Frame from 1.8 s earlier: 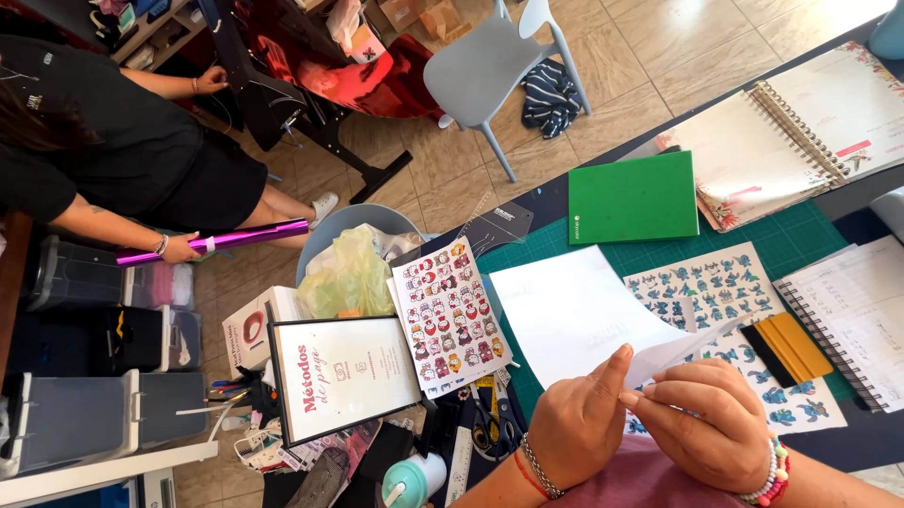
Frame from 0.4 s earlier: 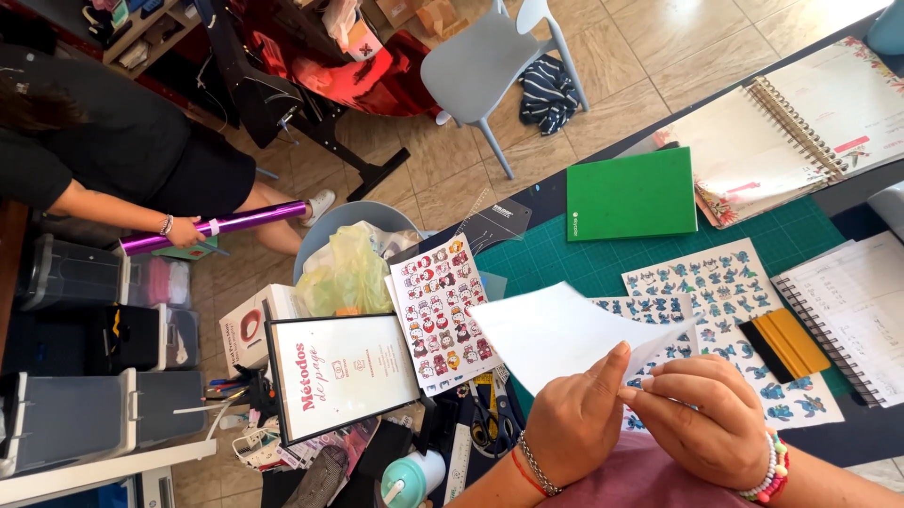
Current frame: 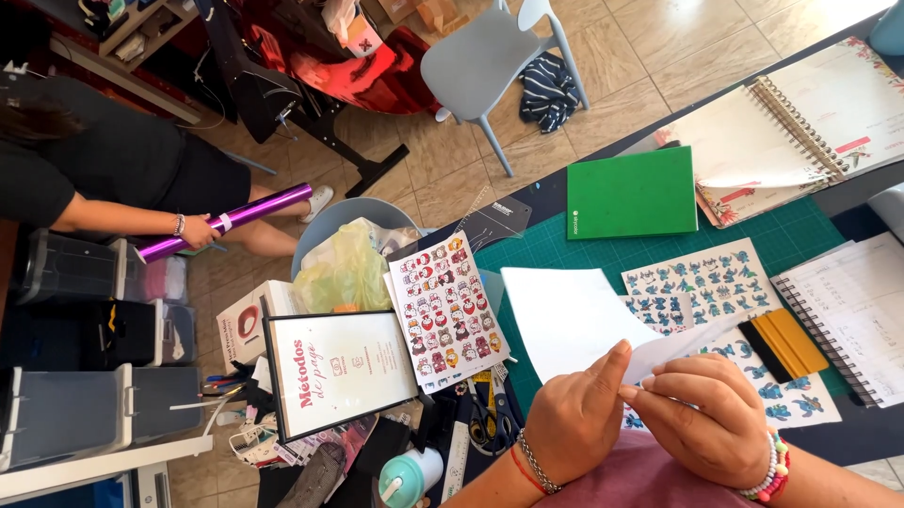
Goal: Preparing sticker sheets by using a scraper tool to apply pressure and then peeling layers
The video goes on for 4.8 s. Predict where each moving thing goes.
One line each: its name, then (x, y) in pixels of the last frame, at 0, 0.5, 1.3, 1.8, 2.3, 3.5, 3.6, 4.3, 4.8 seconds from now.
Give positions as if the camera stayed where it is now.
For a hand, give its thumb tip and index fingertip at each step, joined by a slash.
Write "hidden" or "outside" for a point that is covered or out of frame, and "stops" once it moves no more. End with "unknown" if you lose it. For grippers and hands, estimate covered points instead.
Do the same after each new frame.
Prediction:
white backing sheet: (582, 325) (576, 323) (577, 328) (577, 331) (576, 332) (571, 348) (573, 335) (581, 325) (571, 330)

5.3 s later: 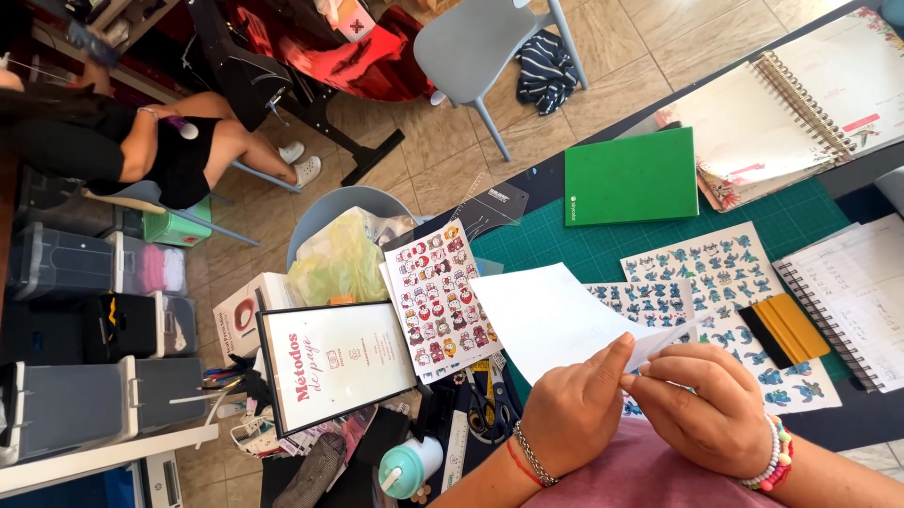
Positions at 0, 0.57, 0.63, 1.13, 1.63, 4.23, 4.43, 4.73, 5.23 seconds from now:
white backing sheet: (562, 322) (570, 324) (566, 322) (569, 340) (581, 332) (595, 362) (612, 354) (601, 361) (568, 338)
left hand: (618, 378)/(626, 339) (627, 386)/(629, 343) (626, 385)/(629, 343) (625, 385)/(628, 341) (620, 395)/(617, 351) (547, 375)/(547, 352) (557, 373)/(556, 347) (574, 380)/(577, 348) (586, 385)/(590, 343)

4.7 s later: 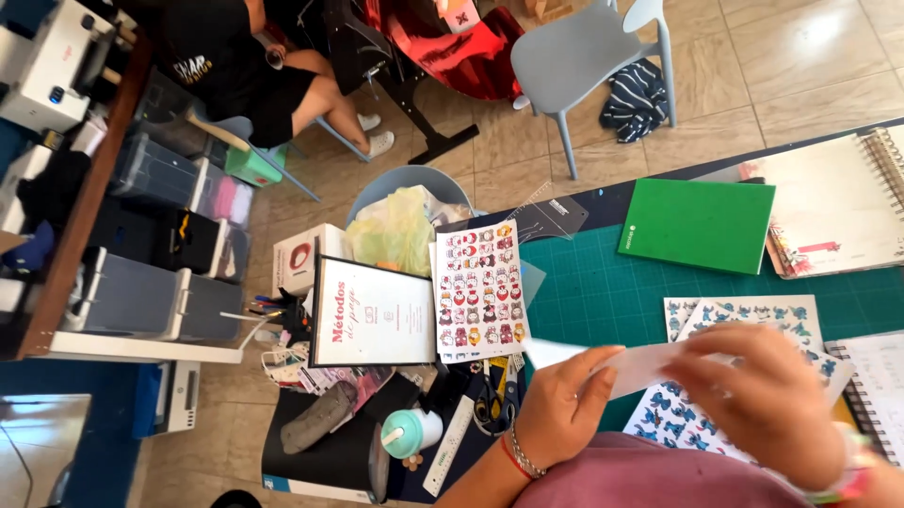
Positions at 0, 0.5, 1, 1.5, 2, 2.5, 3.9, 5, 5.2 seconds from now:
white backing sheet: (638, 367) (614, 335) (610, 328) (595, 324) (601, 331) (600, 334) (602, 347) (591, 337) (580, 334)
left hand: (608, 377)/(617, 349) (619, 382)/(635, 344) (618, 384)/(633, 347) (616, 385)/(628, 349) (615, 387)/(627, 351) (616, 390)/(627, 353) (614, 389)/(627, 353) (615, 393)/(620, 352) (619, 393)/(619, 365)
right hand: (679, 381)/(677, 360) (629, 387)/(636, 384) (629, 385)/(633, 386) (626, 388)/(631, 387) (627, 388)/(629, 389) (629, 391)/(630, 393) (629, 392)/(631, 394) (628, 399)/(617, 383) (635, 402)/(623, 381)

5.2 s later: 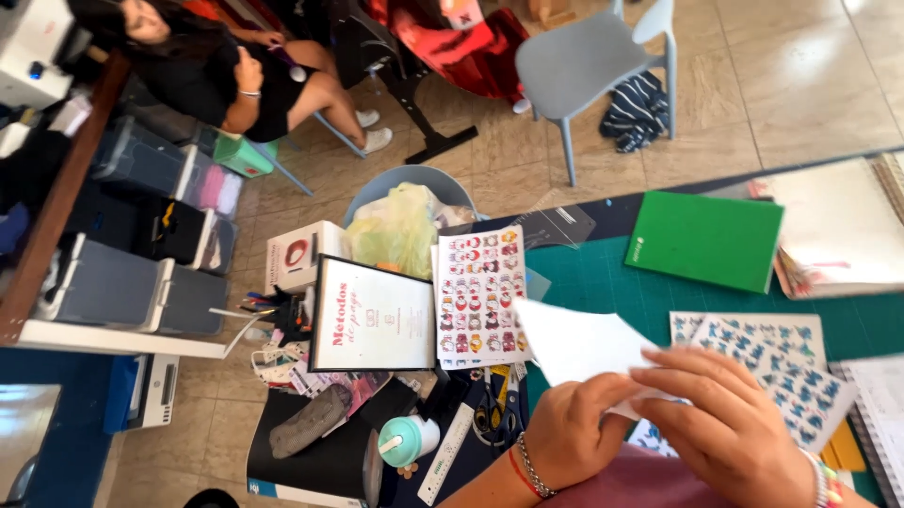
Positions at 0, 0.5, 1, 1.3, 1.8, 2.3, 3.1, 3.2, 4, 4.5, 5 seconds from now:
white backing sheet: (593, 350) (708, 342) (622, 349) (621, 359) (638, 346) (621, 347) (609, 330) (601, 325) (637, 342) (584, 329) (611, 320)
left hand: (631, 412)/(632, 383) (558, 356)/(564, 343) (584, 371)/(591, 330) (584, 385)/(594, 345) (594, 387)/(606, 353) (600, 388)/(609, 353) (603, 385)/(608, 352) (602, 385)/(609, 352) (605, 385)/(609, 352) stops
right hand: (652, 424)/(639, 402) (806, 301)/(858, 277) (630, 359)/(628, 350) (612, 373)/(618, 369) (620, 380)/(628, 377) (624, 379)/(629, 377) (621, 379)/(630, 378) (621, 379)/(629, 376) (624, 380)/(630, 377) (626, 383)/(635, 381) (625, 384)/(637, 384)

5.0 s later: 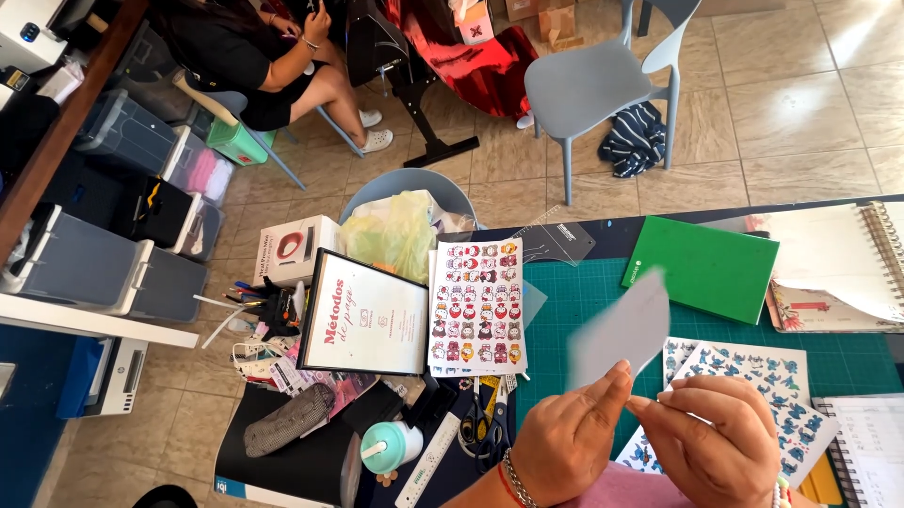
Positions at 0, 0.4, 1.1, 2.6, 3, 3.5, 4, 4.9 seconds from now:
white backing sheet: (621, 339) (609, 346) (626, 349) (627, 352) (656, 371) (658, 370) (647, 354) (598, 332)

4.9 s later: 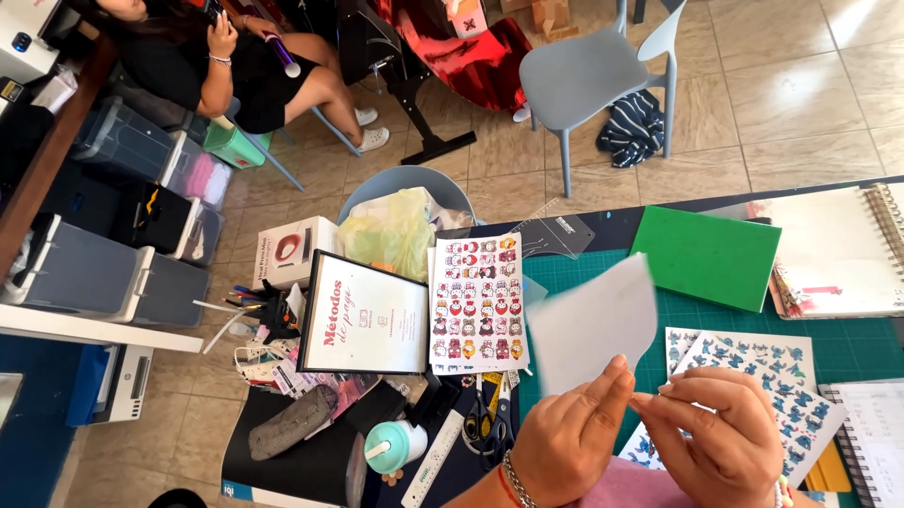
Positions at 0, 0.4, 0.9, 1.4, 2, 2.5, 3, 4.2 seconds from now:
white backing sheet: (596, 327) (583, 342) (611, 339) (597, 340) (656, 374) (598, 339) (588, 345) (587, 341)
right hand: (636, 403)/(649, 400) (634, 404)/(647, 401) (635, 404)/(646, 400) (636, 405)/(647, 401) (633, 404)/(647, 404) (638, 407)/(650, 407) (640, 408)/(648, 405) (635, 410)/(655, 422)

